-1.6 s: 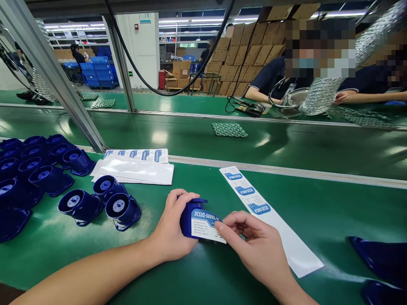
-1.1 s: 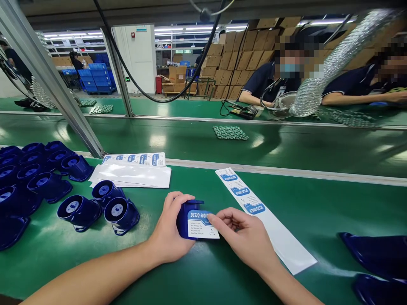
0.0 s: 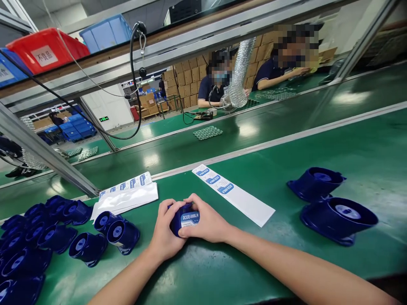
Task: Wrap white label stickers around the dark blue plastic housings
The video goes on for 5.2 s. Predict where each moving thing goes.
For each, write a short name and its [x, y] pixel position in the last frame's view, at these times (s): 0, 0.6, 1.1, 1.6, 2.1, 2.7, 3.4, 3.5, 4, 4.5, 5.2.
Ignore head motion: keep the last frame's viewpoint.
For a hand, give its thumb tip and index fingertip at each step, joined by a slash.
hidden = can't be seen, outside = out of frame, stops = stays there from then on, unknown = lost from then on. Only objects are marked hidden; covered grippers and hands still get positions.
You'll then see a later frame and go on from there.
dark blue plastic housing: [183, 219] [173, 203] [181, 207] [180, 212] [181, 216] [182, 218] [182, 219] [181, 218] [184, 219] stops
white and blue label sticker: [190, 219] [178, 201] [178, 205] [182, 210] [183, 218] [185, 219] [185, 222] stops
left hand: [185, 229]/[186, 205] [184, 213]/[161, 192] [182, 221]/[168, 193] [182, 224]/[173, 196] [183, 226]/[176, 208] [186, 227]/[178, 213] [184, 210]/[179, 213] [184, 209]/[180, 208] [177, 201]/[177, 204] [176, 205]/[178, 206] [176, 207]/[178, 198]
right hand: [181, 234]/[184, 207] [179, 215]/[179, 196] [191, 220]/[182, 196] [184, 222]/[178, 199] [184, 227]/[181, 207] [187, 229]/[183, 211] [187, 219]/[185, 214] [186, 216]/[186, 213] [184, 234]/[186, 215] [181, 222]/[187, 214] [181, 233]/[180, 218]

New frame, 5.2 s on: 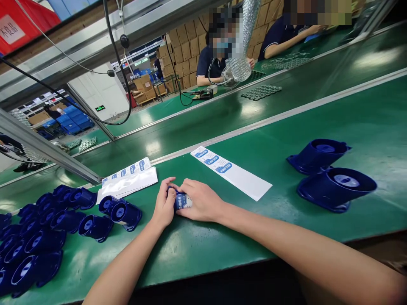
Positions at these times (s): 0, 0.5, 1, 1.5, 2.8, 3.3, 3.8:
dark blue plastic housing: [181, 201] [183, 201] [180, 203] [180, 195] hidden hidden [196, 188]
left hand: [173, 187]/[176, 180] [177, 191]/[177, 178] [168, 201]/[173, 182] [171, 197]/[172, 181] unknown
right hand: [180, 210]/[179, 197] [179, 196]/[185, 192] [185, 191]/[176, 190] [186, 192]/[175, 176] unknown

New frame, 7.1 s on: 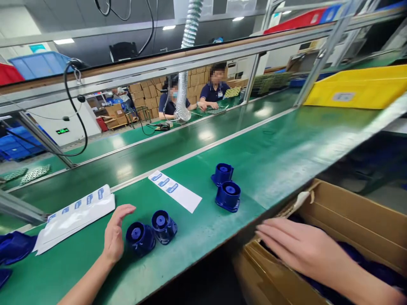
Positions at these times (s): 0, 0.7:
dark blue plastic housing: [164, 227] [159, 215]
dark blue plastic housing: [140, 238] [148, 246]
left hand: [118, 224]/[134, 211] [153, 265]/[139, 209]
right hand: [264, 240]/[258, 235] [160, 217]/[154, 201]

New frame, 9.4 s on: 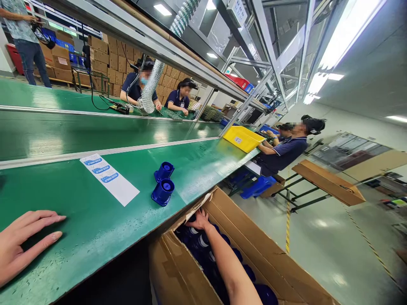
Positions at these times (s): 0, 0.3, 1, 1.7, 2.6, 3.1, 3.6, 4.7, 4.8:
white label backing strip: [109, 179] [109, 179] [109, 179] [56, 209] [56, 192] outside outside outside outside
dark blue plastic housing: [163, 192] [163, 192] [163, 192] [163, 192] [163, 192] [163, 192] [133, 195] [36, 205] [25, 211]
white and blue label sticker: hidden hidden hidden hidden [54, 193] [21, 163] [140, 157] outside [35, 184]
right hand: [186, 225]/[193, 206] [193, 220]/[197, 207] [133, 196]/[130, 188] [84, 172]/[102, 157] [49, 185]/[42, 188] [58, 194]/[47, 173] [129, 187]/[142, 163] [41, 220]/outside [54, 207]/[36, 185]

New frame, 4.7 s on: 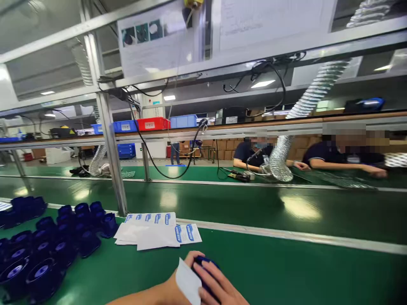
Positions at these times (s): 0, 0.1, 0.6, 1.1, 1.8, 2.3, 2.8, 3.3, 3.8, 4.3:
dark blue plastic housing: [206, 273] [201, 275] [203, 279] [206, 283] [195, 267] [196, 271] stops
white and blue label sticker: [188, 282] [207, 251] [214, 235] [208, 226] [220, 256] [214, 272] [210, 277] stops
left hand: outside/[203, 258] outside/[200, 257] outside/[197, 257] [209, 298]/[206, 260] [198, 283]/[192, 245] [200, 289]/[197, 247] [202, 287]/[200, 248] stops
right hand: [209, 294]/[196, 274] [217, 286]/[213, 255] [212, 301]/[220, 246] [202, 267]/[214, 234] [231, 263]/[225, 256] [217, 268]/[220, 281] [215, 273]/[217, 286] [215, 275]/[215, 284] [215, 277]/[214, 283] [214, 273]/[217, 282]

